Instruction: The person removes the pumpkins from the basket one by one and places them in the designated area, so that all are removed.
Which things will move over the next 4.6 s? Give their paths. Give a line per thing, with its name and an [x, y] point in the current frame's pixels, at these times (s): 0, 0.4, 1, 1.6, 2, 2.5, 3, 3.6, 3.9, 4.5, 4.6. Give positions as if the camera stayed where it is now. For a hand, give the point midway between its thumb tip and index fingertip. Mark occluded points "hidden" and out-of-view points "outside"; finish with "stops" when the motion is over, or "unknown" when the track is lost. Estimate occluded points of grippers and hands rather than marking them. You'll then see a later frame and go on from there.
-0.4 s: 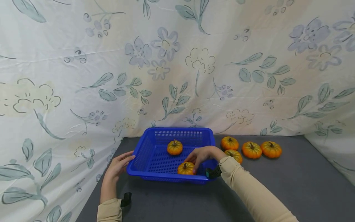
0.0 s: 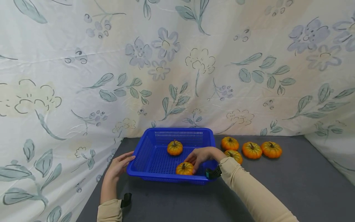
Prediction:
small orange pumpkin: [185, 170] [185, 169] [186, 169] [184, 169] [184, 169] [181, 164] [183, 156] [194, 151] [202, 148] [220, 148] [223, 148]
right hand: [189, 168] [187, 168] [187, 169] [187, 168] [187, 169] [186, 162] [188, 155] [199, 149] [208, 147] [226, 147] [229, 147]

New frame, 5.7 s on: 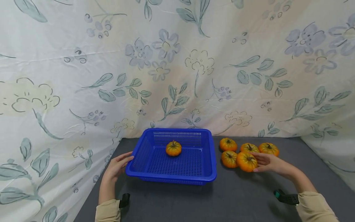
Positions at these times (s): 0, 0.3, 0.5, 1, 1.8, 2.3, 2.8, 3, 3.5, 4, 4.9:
right hand: [254, 162] [256, 164] [257, 164] [256, 162] [247, 147] [233, 138] [214, 132] [207, 131] [192, 129] [181, 132] [175, 143]

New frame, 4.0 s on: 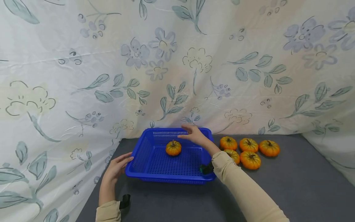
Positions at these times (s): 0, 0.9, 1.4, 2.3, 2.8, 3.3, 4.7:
small orange pumpkin: [173, 148] [173, 148] [174, 148] [171, 155] [169, 151] [173, 142] [214, 138]
right hand: [181, 131] [174, 143] [174, 145] [173, 152] [171, 148] [176, 139] [220, 136]

